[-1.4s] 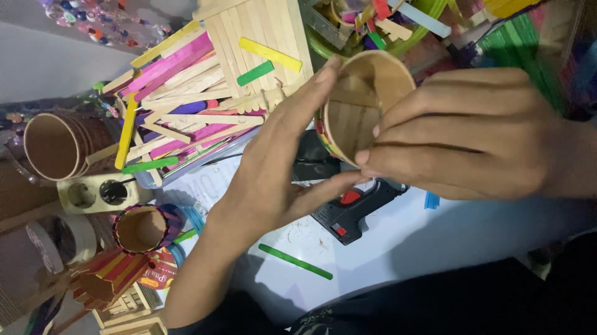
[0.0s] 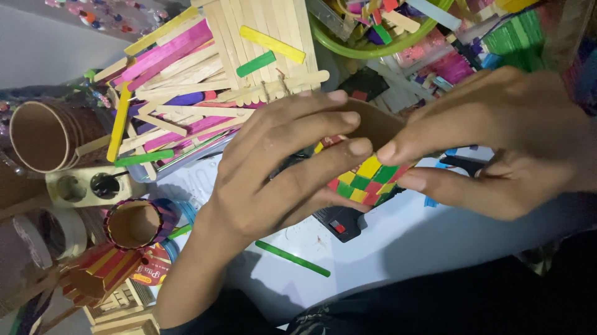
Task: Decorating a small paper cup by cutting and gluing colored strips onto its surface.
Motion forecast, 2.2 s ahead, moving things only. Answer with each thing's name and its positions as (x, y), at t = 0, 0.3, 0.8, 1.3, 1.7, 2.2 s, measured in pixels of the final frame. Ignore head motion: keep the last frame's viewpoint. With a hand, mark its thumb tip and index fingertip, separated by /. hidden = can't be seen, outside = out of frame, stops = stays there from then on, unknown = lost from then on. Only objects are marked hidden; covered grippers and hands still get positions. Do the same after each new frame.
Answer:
paper cup with red, yellow and green checker decoration: (362, 156) (360, 154) (359, 150) (352, 135) (344, 129) (346, 135)
left hand: (361, 197)/(361, 143) (361, 196)/(362, 140) (360, 194)/(362, 142) (362, 171)/(361, 142) (364, 159)/(370, 158) (369, 168)/(378, 164)
right hand: (405, 181)/(385, 149) (407, 182)/(379, 144) (402, 174)/(381, 144) (392, 161)/(380, 127) (384, 147)/(380, 133) (389, 157)/(385, 152)

